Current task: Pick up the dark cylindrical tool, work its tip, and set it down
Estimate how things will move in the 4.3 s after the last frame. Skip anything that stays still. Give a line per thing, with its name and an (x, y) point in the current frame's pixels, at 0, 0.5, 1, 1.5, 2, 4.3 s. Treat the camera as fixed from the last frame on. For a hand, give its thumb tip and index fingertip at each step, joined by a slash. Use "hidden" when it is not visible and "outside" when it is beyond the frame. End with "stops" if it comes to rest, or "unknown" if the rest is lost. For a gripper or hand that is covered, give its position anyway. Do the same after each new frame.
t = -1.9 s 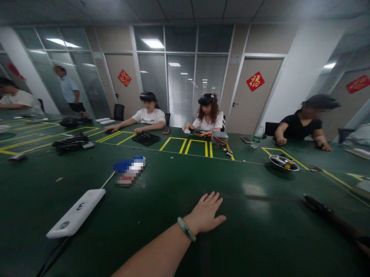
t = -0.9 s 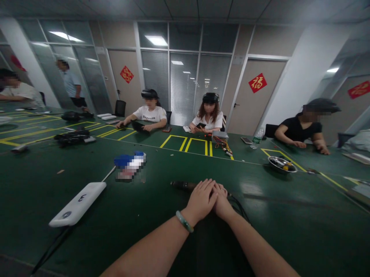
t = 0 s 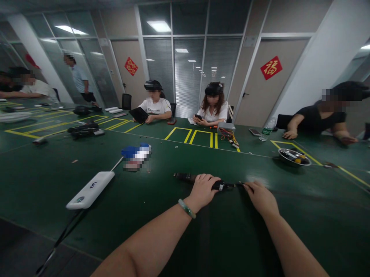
dark cylindrical corded electric screwdriver: (200, 181) (201, 181) (200, 184) (202, 184) (201, 182) (316, 205)
left hand: (219, 189)/(221, 179) (221, 193)/(220, 182) (218, 193)/(219, 184) (226, 193)/(226, 189) (225, 191)/(225, 189) (223, 190)/(215, 175)
right hand: (246, 185)/(245, 185) (241, 186)/(237, 183) (235, 191)/(233, 191) (233, 193)/(234, 193) (231, 192)/(232, 193) unknown

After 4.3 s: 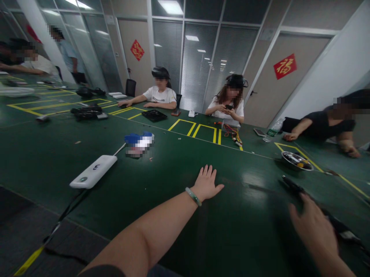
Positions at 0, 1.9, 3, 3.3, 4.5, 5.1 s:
dark cylindrical corded electric screwdriver: (319, 209) (317, 209) (198, 172) stops
left hand: (224, 186)/(217, 170) (224, 185)/(217, 170) (223, 184)/(225, 176) (222, 188)/(223, 183) stops

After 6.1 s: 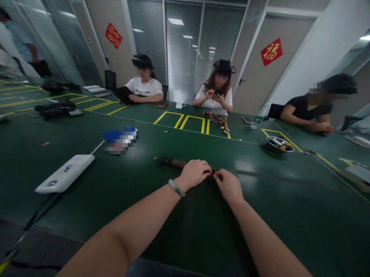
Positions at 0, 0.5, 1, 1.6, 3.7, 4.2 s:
dark cylindrical corded electric screwdriver: (183, 165) (182, 164) (183, 165) (184, 164) (309, 199) (309, 199)
left hand: (211, 173)/(211, 173) (211, 172)/(210, 173) (211, 173)/(210, 173) (207, 167)/(210, 165) (205, 170)/(200, 159) (202, 188)/(205, 173)
right hand: (216, 175)/(216, 177) (216, 175)/(215, 176) (215, 175)/(215, 176) (216, 174)/(213, 169) unknown

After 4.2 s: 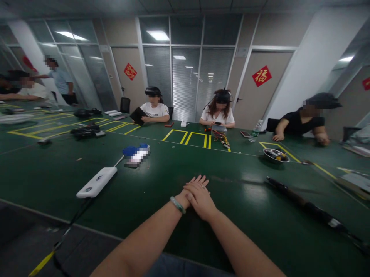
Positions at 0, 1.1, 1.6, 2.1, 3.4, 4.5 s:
dark cylindrical corded electric screwdriver: (304, 203) (304, 203) hidden hidden (189, 177) (191, 177)
left hand: (206, 195)/(208, 182) (205, 184)/(208, 182) (204, 186)/(207, 181) (205, 183)/(207, 180) (202, 184)/(205, 176) (212, 186)/(215, 185)
right hand: (188, 194)/(184, 188) (267, 191)/(283, 190) unknown

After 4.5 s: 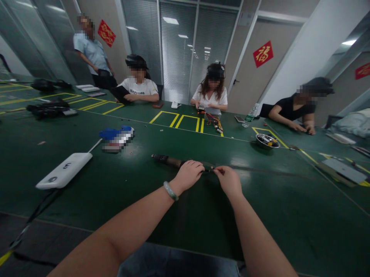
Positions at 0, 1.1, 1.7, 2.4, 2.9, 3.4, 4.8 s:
dark cylindrical corded electric screwdriver: (179, 164) (176, 163) (174, 163) (223, 167) (285, 188) stops
left hand: (202, 173)/(205, 172) (202, 173)/(204, 171) (199, 170)/(206, 160) (189, 162)/(194, 153) (197, 176)/(198, 163) unknown
right hand: (216, 171)/(215, 172) (209, 172)/(208, 172) (208, 172)/(206, 171) (249, 174)/(247, 177) unknown

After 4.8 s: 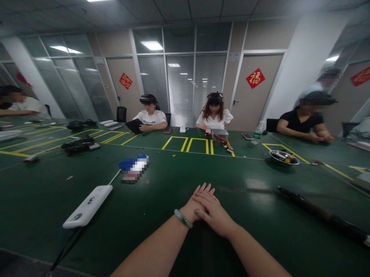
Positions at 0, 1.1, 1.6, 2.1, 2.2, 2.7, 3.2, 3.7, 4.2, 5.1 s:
dark cylindrical corded electric screwdriver: (320, 214) (320, 214) (291, 202) (276, 196) (260, 191) (204, 193) (203, 192) (204, 191) (198, 191) (193, 190)
left hand: (212, 210)/(216, 192) (218, 206)/(216, 189) (219, 206)/(215, 189) (220, 204)/(214, 183) (221, 204)/(215, 180) (215, 201)/(217, 184) (217, 199)/(217, 187) (218, 201)/(219, 187) (208, 198)/(212, 188) (219, 201)/(219, 197)

